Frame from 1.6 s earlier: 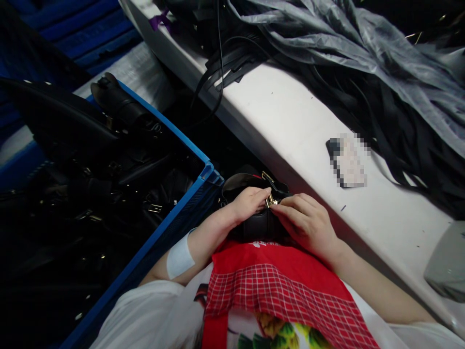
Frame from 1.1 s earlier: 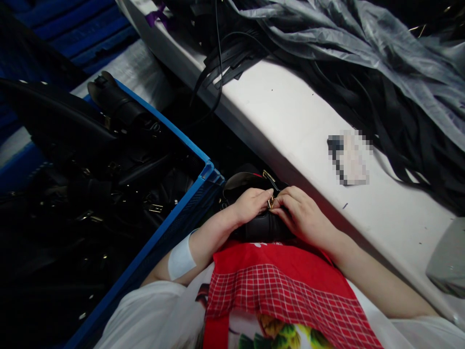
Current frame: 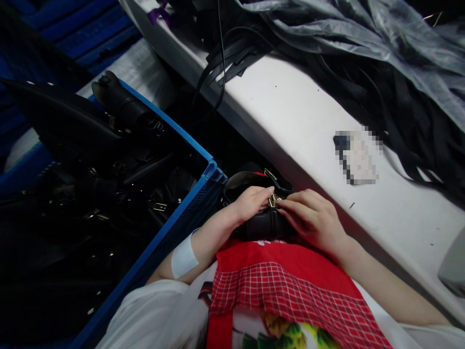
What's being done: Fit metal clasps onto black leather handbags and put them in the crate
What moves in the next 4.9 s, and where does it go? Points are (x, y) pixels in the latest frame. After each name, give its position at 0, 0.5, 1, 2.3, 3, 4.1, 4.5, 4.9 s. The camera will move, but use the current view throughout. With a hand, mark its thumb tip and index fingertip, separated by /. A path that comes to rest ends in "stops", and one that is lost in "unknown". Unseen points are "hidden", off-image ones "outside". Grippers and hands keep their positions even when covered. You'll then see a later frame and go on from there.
black leather handbag: (259, 214) (259, 214) (262, 214) (263, 201) (266, 207) (264, 202) (263, 203) (267, 202)
left hand: (280, 186)/(264, 203) (281, 186)/(265, 203) (278, 184)/(263, 201) (297, 251)/(275, 256) (249, 205)/(231, 214) (233, 195)/(225, 202) (228, 194)/(227, 204) (232, 198)/(230, 205)
right hand: (284, 212)/(277, 205) (283, 214)/(274, 208) (287, 212)/(282, 205) (313, 187)/(314, 191) (262, 227)/(259, 223) (240, 205)/(239, 209) (243, 200)/(246, 207) (243, 205)/(248, 206)

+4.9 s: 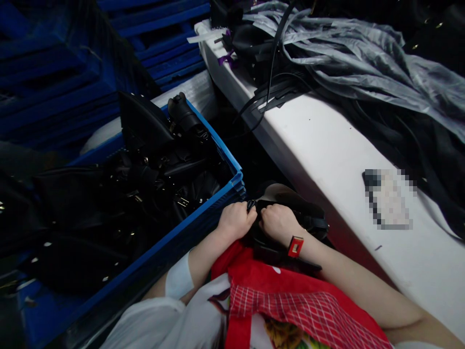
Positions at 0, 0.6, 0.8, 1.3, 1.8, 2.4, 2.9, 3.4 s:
black leather handbag: (285, 219) (291, 224) (293, 225) (292, 225) (292, 225) (291, 222) (284, 220) (300, 196)
left hand: (253, 207)/(248, 214) (256, 213)/(254, 223) (260, 215)/(257, 223) (259, 208)/(256, 217) (257, 206)/(254, 215) (256, 204)/(252, 214) (253, 193)/(249, 203) (223, 193)/(225, 202)
right hand: (261, 217)/(264, 220) (265, 223)/(267, 227) (266, 215)/(270, 217) (265, 212)/(264, 208) (264, 214)/(262, 213) (266, 219)/(262, 212) (305, 258)/(298, 212) (323, 196)/(323, 176)

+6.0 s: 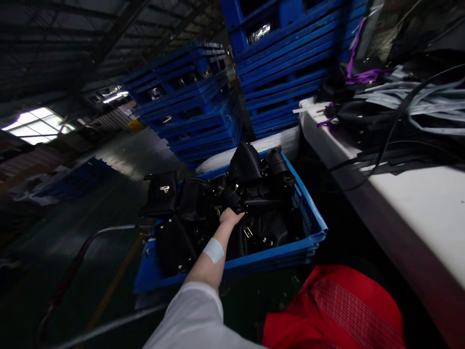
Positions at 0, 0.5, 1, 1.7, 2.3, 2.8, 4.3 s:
black leather handbag: (232, 199) (229, 203) (253, 216) outside (380, 332) (372, 325) (370, 325)
left hand: (245, 214)/(234, 214) (238, 218)/(234, 223) (223, 186)/(233, 194) unknown

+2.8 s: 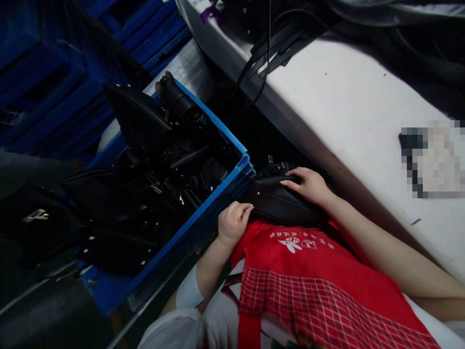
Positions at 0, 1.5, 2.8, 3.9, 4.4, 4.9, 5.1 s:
black leather handbag: (283, 200) (284, 199) (281, 197) (293, 194) stops
left hand: (251, 208)/(250, 209) (284, 182)/(284, 187) (287, 185)/(281, 189) (283, 191)/(281, 192) (282, 187)/(282, 186) (281, 189)/(279, 192) (279, 187)/(280, 190)
right hand: (282, 182)/(285, 178) (293, 199)/(286, 193) (292, 199)/(284, 194) (289, 197)/(283, 194) stops

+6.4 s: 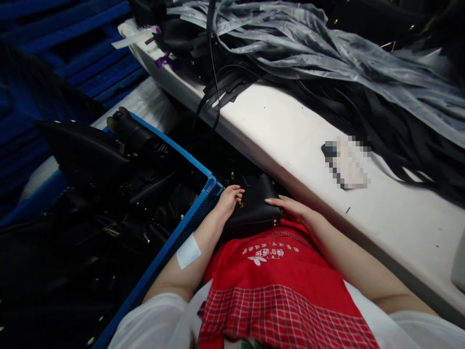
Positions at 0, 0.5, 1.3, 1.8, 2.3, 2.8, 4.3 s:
black leather handbag: (253, 206) (245, 214) (265, 197) (261, 195) (265, 195) (265, 193) (256, 216)
left hand: (241, 192)/(240, 189) (207, 190)/(204, 196) unknown
right hand: (265, 201)/(263, 203) (266, 204)/(266, 204) (295, 192)/(291, 185) (294, 192)/(287, 186) (296, 193)/(289, 188) (296, 189)/(294, 189) (296, 223)/(284, 220)

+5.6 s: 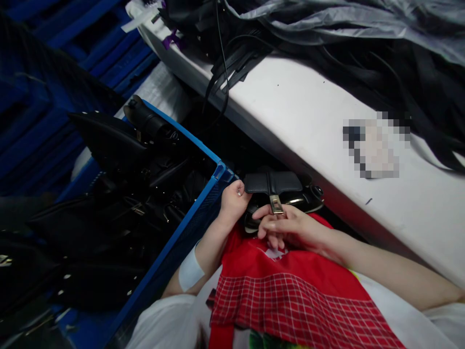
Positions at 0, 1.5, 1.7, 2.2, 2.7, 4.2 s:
black leather handbag: (280, 199) (282, 193) (283, 192) (282, 193) (280, 193) (280, 188)
left hand: (251, 188)/(244, 196) (264, 195)/(260, 201) (261, 191)/(255, 200) (261, 195)/(259, 195) (271, 206)/(272, 203) unknown
right hand: (266, 224)/(254, 219) (263, 213)/(265, 220) (264, 213)/(262, 215) (264, 212)/(263, 216) (265, 210)/(270, 219) (270, 192)/(269, 205)

